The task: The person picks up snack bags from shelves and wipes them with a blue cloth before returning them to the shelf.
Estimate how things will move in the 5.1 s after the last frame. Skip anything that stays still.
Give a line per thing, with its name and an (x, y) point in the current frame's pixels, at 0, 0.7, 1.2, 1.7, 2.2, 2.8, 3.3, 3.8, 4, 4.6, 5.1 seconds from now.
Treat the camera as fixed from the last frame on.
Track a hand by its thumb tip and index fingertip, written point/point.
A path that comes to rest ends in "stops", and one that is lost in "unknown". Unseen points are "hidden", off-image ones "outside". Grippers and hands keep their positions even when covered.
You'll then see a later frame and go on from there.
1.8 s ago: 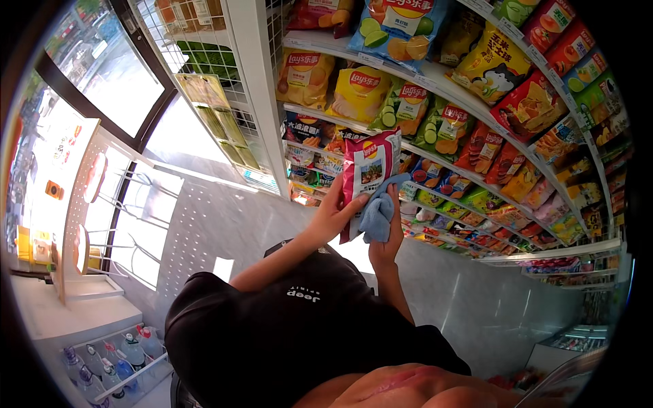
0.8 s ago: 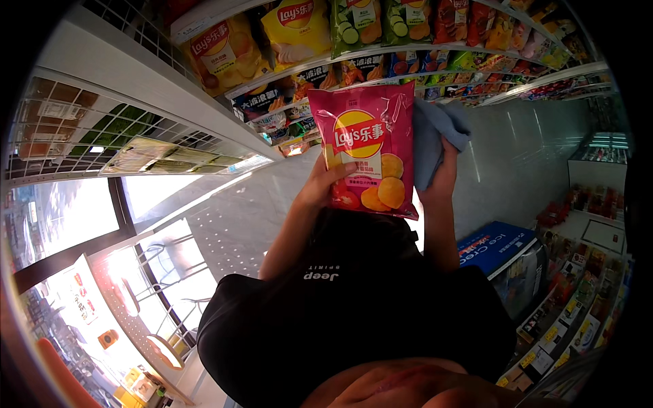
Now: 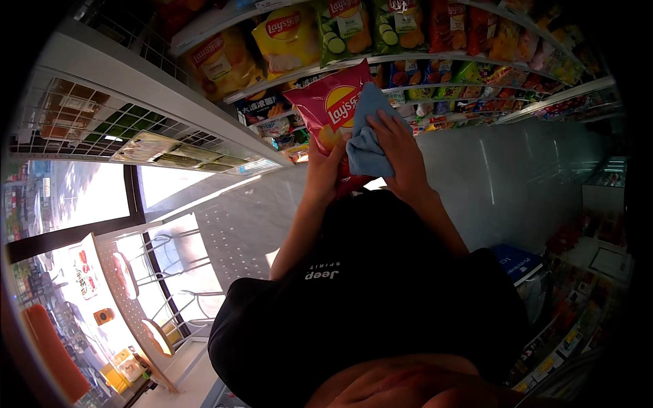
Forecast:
pink Lay's chip bag: (337, 122) (377, 103) (357, 93) (277, 115) (183, 23) outside outside outside outside (158, 3) (153, 6)
blue cleaning cloth: (373, 133) (410, 128) (421, 162) (414, 145) (394, 145) (361, 167) (361, 166) (345, 173) stops
left hand: (345, 138)/(335, 123) (373, 113)/(367, 112) (346, 105)/(330, 106) (272, 130)/(238, 132) (162, 42)/(134, 44) outside/(126, 5) outside/(117, 9) (241, 13)/outside (251, 15)/outside (231, 14)/(188, 2) (207, 23)/(177, 14)
right hand: (379, 158)/(372, 130) (411, 154)/(408, 126) (426, 166)/(420, 141) (424, 143)/(411, 124) (406, 151)/(395, 125) (374, 177)/(366, 147) (371, 175)/(366, 146) (357, 178)/(351, 154) stops

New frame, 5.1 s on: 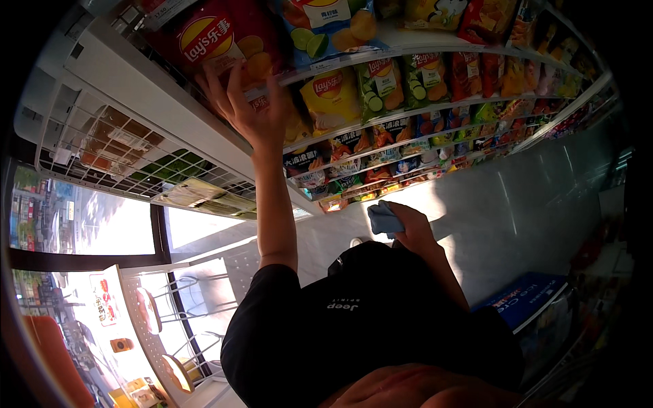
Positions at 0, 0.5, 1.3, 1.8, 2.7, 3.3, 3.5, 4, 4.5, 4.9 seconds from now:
blue cleaning cloth: (384, 218) (417, 192) (436, 196) (440, 198) (430, 186) (426, 211) (434, 212) (467, 163) (473, 175) (485, 172)
blue Lay's lime chip bag: (329, 22) (329, 22) (329, 22) (329, 22) (326, 9) (353, 14) (366, 36) (422, 162) (434, 179) (454, 180)
left hand: (273, 76)/(246, 61) (449, 291)/(532, 270) (592, 301)/(613, 282) (543, 201)/(559, 122) (337, 35)/(272, 16) (364, 40)/(300, 16) (373, 68)/(314, 38) (420, 193)/(393, 160) (427, 198)/(420, 180) (446, 195)/(436, 183)
right hand: (394, 229)/(391, 204) (428, 213)/(426, 184) (445, 206)/(436, 183) (449, 201)/(441, 182) (442, 190)/(437, 171) (437, 219)/(437, 196) (446, 209)/(445, 195) (463, 173)/(449, 164) (477, 174)/(461, 168) (487, 174)/(487, 156)

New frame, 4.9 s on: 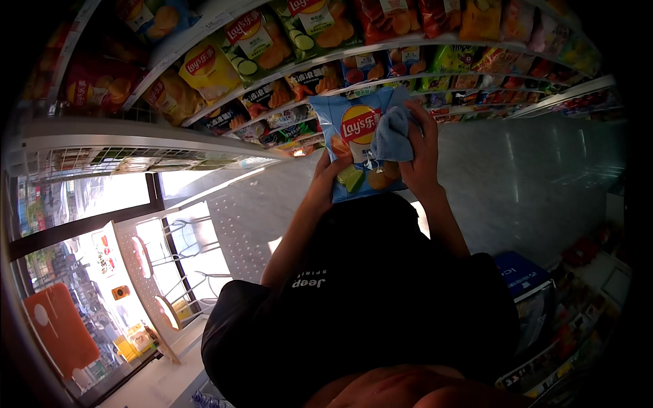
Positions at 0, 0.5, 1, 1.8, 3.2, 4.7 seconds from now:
blue cleaning cloth: (394, 135) (365, 159) (341, 147) (282, 127) (334, 153) (362, 140)
blue Lay's lime chip bag: (361, 141) (334, 139) (322, 137) (295, 176) (300, 130) (358, 128)
left hand: (347, 159)/(345, 142) (335, 160)/(326, 144) (324, 160)/(319, 143) (304, 171)/(313, 157) (288, 135)/(311, 129) (354, 160)/(348, 137)
right hand: (398, 138)/(399, 114) (365, 188)/(358, 167) (349, 175)/(339, 151) (291, 147)/(280, 121) (335, 183)/(335, 161) (366, 174)/(363, 148)

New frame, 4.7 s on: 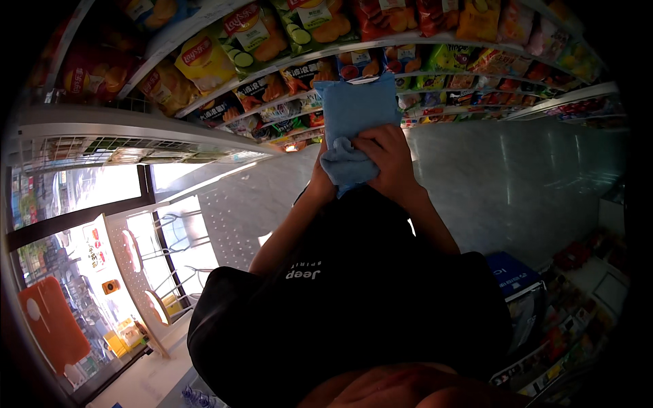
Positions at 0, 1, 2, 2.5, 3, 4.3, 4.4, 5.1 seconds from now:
blue cleaning cloth: (355, 133) (293, 127) (325, 147) (383, 136) (406, 140) (336, 113) (324, 114) (249, 150)
blue Lay's lime chip bag: (352, 120) (287, 152) (291, 149) (324, 157) (352, 132) (342, 136) (332, 137) (270, 115)
left hand: (347, 153)/(341, 130) (263, 153)/(282, 143) (258, 157)/(275, 128) (309, 180)/(297, 125) (357, 154)/(334, 126) (353, 163)/(334, 118) (338, 164)/(329, 123) (253, 143)/(269, 131)
right hand: (358, 166)/(356, 140) (295, 139)/(302, 124) (322, 156)/(324, 143) (362, 142)/(342, 136) (395, 153)/(408, 129) (345, 140)/(340, 120) (332, 144)/(327, 123) (253, 182)/(251, 161)

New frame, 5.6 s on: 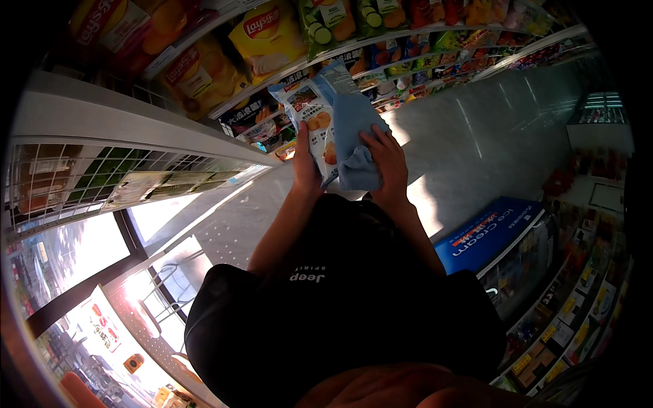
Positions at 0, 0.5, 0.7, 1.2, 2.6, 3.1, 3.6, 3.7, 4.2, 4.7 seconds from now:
blue cleaning cloth: (357, 141) (383, 126) (402, 103) (430, 107) (408, 101) (424, 68) (448, 99) (453, 101) (434, 101) (427, 123)
blue Lay's lime chip bag: (324, 122) (350, 117) (372, 128) (386, 92) (393, 129) (345, 70) outside outside outside outside
left hand: (301, 124)/(328, 115) (343, 127)/(343, 115) (362, 129)/(359, 116) (371, 92)/(382, 87) (409, 149)/(382, 132) (360, 98)/(301, 82) outside outside outside outside
right hand: (362, 167)/(363, 149) (386, 154)/(389, 128) (406, 122)/(410, 92) (434, 129)/(432, 102) (404, 115)/(387, 118) (445, 65)/(425, 61) (468, 97)/(453, 89) (472, 99)/(458, 91) (454, 99)/(440, 89) (446, 120)/(436, 109)

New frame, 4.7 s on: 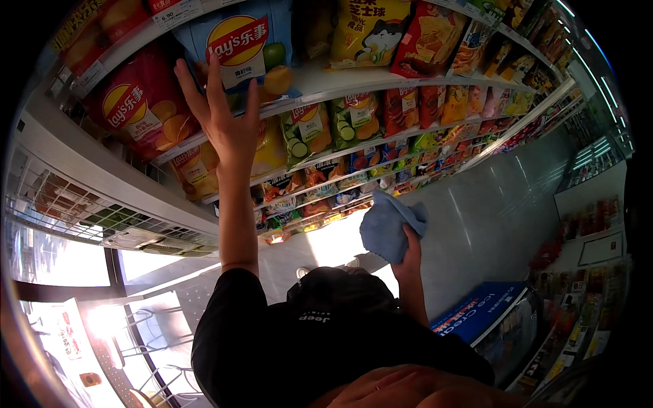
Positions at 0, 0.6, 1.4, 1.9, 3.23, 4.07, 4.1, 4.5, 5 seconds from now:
blue cleaning cloth: (390, 226) (403, 216) (424, 187) (423, 186) (424, 174) (420, 194) (420, 190) (415, 187) (404, 196)
blue Lay's lime chip bag: (241, 57) (245, 71) stops
yellow corn snack bag with cat picture: (369, 31) (369, 31) (341, 32) (344, 33) (393, 188) (398, 218) (399, 218) (397, 217) (393, 231)
left hand: (256, 80)/(219, 55) (372, 82)/(344, 46) (334, 51)/(294, 32) (332, 51)/(294, 34) (384, 212)/(371, 192) (405, 230)/(387, 214) (408, 230)/(390, 214) (411, 229)/(376, 196) (400, 235)/(384, 204)
right hand: (407, 225)/(401, 213) (419, 214)/(412, 203) (437, 184)/(428, 174) (437, 181)/(428, 174) (429, 181)/(419, 174) (422, 210)/(420, 188) (423, 205)/(422, 183) (418, 206)/(415, 183) (406, 215)/(402, 188)

